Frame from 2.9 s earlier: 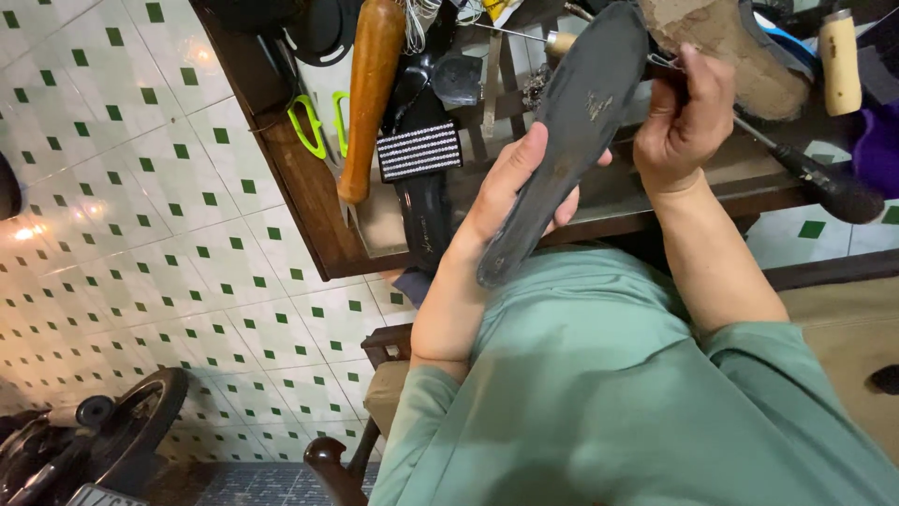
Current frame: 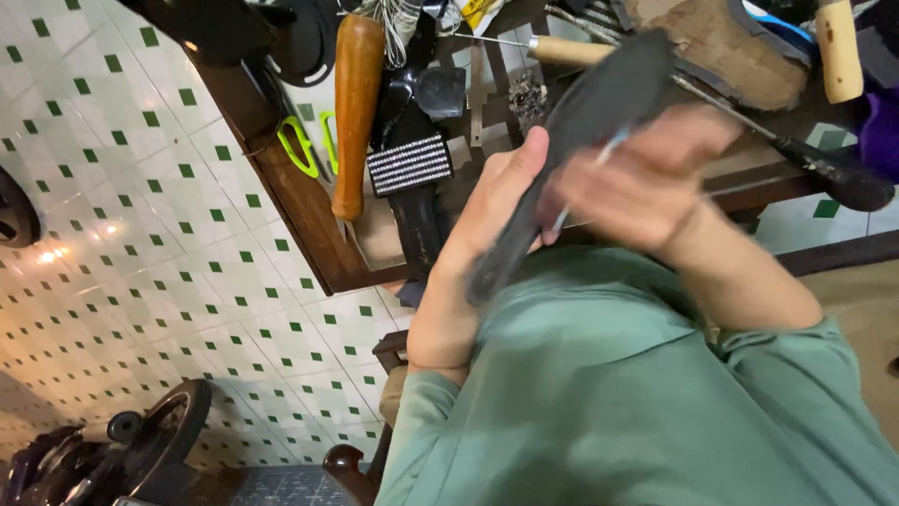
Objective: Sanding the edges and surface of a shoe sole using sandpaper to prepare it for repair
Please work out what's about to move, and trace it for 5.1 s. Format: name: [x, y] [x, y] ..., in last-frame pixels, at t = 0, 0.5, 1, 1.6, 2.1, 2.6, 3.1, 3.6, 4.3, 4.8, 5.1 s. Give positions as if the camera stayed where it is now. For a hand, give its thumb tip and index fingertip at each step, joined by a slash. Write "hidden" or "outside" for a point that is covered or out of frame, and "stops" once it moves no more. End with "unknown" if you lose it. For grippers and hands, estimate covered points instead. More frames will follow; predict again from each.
black shoe sole: [565, 155] [565, 154] [557, 164] [559, 161] [558, 162] [560, 164] [559, 165] [548, 187] [554, 192] [544, 194] [538, 194]
maroon sandpaper strip: [579, 180] [576, 182] [644, 101] [659, 125] [643, 133] [638, 138] [635, 144] [576, 127] [591, 118] [567, 145] [550, 187]
left hand: [539, 125]/[558, 192] [538, 119]/[558, 202] [521, 133]/[591, 190] [522, 135]/[592, 185] [523, 139]/[586, 195] [524, 142]/[587, 195] [525, 140]/[588, 190] [542, 162]/[582, 117] [536, 243]/[574, 121] [537, 236]/[578, 144] [537, 234]/[573, 113]
right hand: [564, 188]/[560, 172] [595, 188]/[570, 177] [631, 109]/[648, 75] [717, 122]/[663, 101] [700, 123]/[645, 112] [674, 122]/[638, 116] [660, 140]/[635, 124] [574, 123]/[583, 106] [601, 127]/[584, 124] [566, 145]/[569, 121] [577, 163]/[564, 153]

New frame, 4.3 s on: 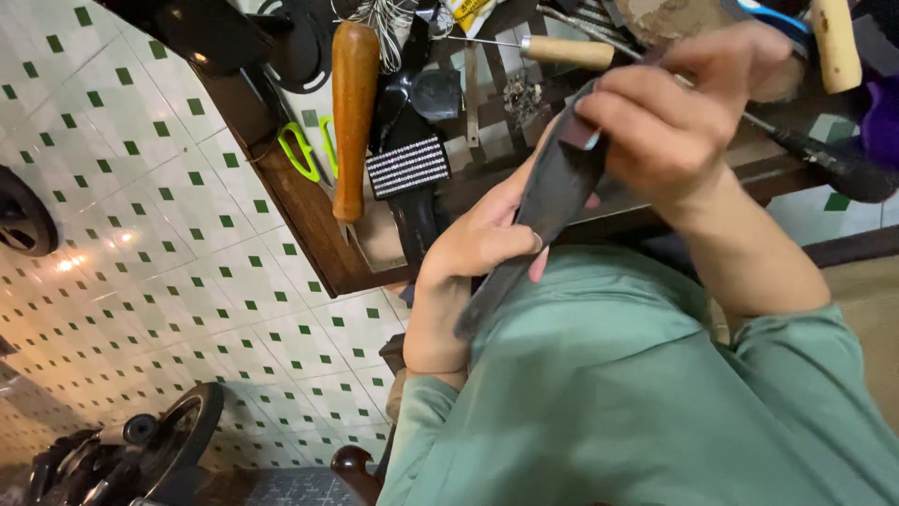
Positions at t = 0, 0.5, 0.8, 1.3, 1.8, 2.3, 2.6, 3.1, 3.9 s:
black shoe sole: [551, 197] [541, 199] [535, 200] [536, 200] [548, 206] [556, 206] [545, 208] [550, 211] [531, 187]
maroon sandpaper strip: [584, 124] [559, 151] [546, 192] [546, 187] [555, 174] [571, 155] [559, 191] [564, 180] [609, 147]
left hand: [534, 248]/[569, 127] [535, 240]/[573, 149] [535, 238]/[567, 119] [542, 241]/[583, 154] [543, 244]/[584, 145] [550, 247]/[591, 170] [547, 245]/[592, 153] [542, 254]/[594, 150] [502, 170]/[565, 181]
right hand: [594, 132]/[578, 129] [556, 152]/[560, 127] [570, 168]/[558, 159] [575, 167]/[563, 162] [577, 149]/[564, 134] [572, 147]/[578, 130] [596, 161]/[574, 146] [583, 147]/[578, 145] [615, 157]/[616, 123]

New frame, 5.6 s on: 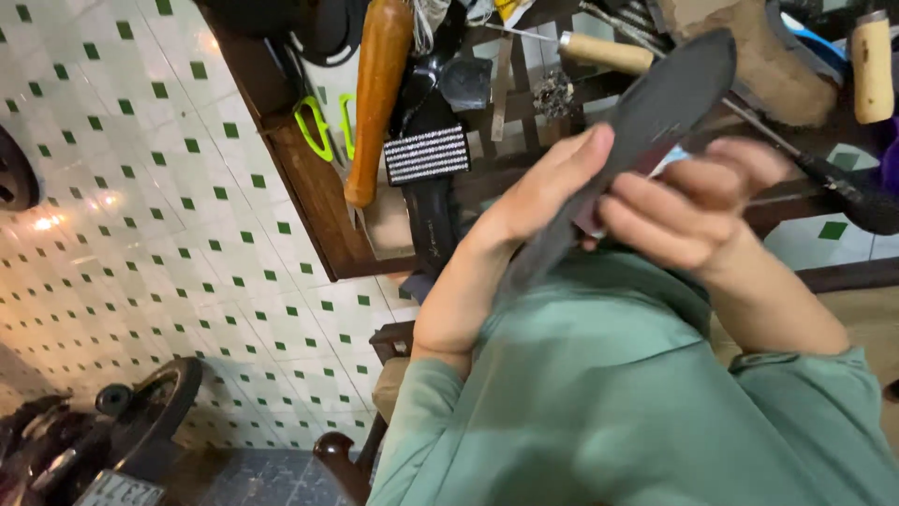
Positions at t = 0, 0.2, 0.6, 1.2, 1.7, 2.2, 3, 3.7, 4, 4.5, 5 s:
black shoe sole: [622, 155] [622, 162] [634, 146] [586, 159] [571, 170] [573, 209] [582, 221] [581, 225] [585, 227] [593, 224] [588, 199]
maroon sandpaper strip: [635, 171] [654, 133] [640, 175] [755, 58] [649, 146] [623, 184] [646, 163] [600, 189] [637, 167] [685, 136] [722, 134]
left hand: [608, 141]/[632, 171] [608, 135]/[643, 170] [620, 124]/[641, 164] [549, 136]/[619, 168] [542, 149]/[598, 164] [577, 234]/[590, 160] [587, 225]/[591, 112] [602, 218]/[614, 102] [598, 226]/[623, 131] [597, 232]/[634, 138] [594, 220]/[619, 89]
right hand: [790, 129]/[784, 161] [650, 144]/[674, 130] [625, 195]/[633, 166] [809, 48]/[774, 59] [726, 141]/[665, 131] [682, 162]/[631, 168] [687, 134]/[670, 141] [619, 177]/[605, 180] [675, 150]/[665, 141] [703, 133]/[689, 116] [730, 173]/[690, 139]

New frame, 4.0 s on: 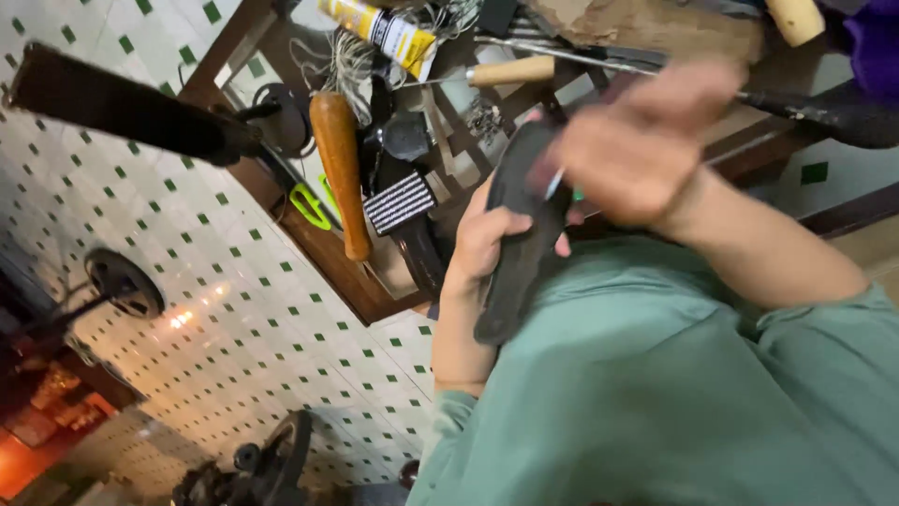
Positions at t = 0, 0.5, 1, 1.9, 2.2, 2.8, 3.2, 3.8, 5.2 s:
black shoe sole: [528, 236] [533, 232] [519, 212] [522, 241] [523, 218] [524, 228] [483, 229] [486, 226] [479, 208]
maroon sandpaper strip: [551, 171] [579, 133] [579, 135] [511, 191] [528, 151] [537, 103] [567, 110] [508, 283] [594, 149]
left hand: [532, 235]/[544, 136] [532, 241]/[554, 141] [522, 232]/[522, 103] [528, 243]/[529, 120] [531, 241]/[526, 115] [525, 247]/[526, 132] [433, 173]/[506, 147] [448, 163]/[504, 149] [462, 173]/[476, 129]
right hand: [572, 149]/[574, 138] [588, 128]/[582, 112] [588, 172]/[565, 143] [537, 214]/[521, 171] [529, 178]/[533, 172] [560, 79]/[564, 88] [594, 102]/[575, 101] [505, 245]/[509, 256] [575, 166]/[568, 137]

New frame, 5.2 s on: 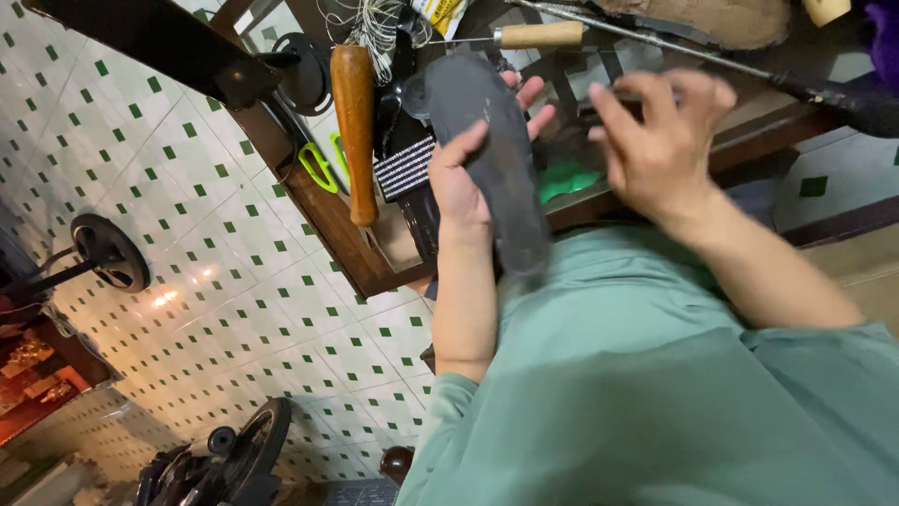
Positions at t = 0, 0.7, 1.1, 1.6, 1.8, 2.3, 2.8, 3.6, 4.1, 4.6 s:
black shoe sole: [497, 162] [560, 171] [562, 179] [557, 185] [559, 174] [484, 159] [535, 57] [516, 98] [512, 143] [482, 186]
maroon sandpaper strip: [618, 110] [637, 85] [637, 85] [637, 85] [637, 85] [637, 85] [637, 85] [637, 85] [637, 85] [603, 127]
left hand: [483, 122]/[501, 78] [443, 72]/[428, 55] [484, 81]/[453, 53] [424, 67]/[407, 52] [496, 103]/[461, 64] [425, 138]/[515, 105] [455, 129]/[484, 101] [547, 135]/[454, 101] [448, 122]/[498, 80] [406, 142]/[472, 91]
right hand: [596, 126]/[593, 94] [594, 203]/[584, 185] [590, 209]/[581, 190] [586, 218]/[571, 191] [587, 211]/[580, 188] [538, 264]/[514, 244] [583, 112]/[587, 79] [569, 91]/[569, 92] [553, 139]/[547, 146] [600, 124]/[607, 115]

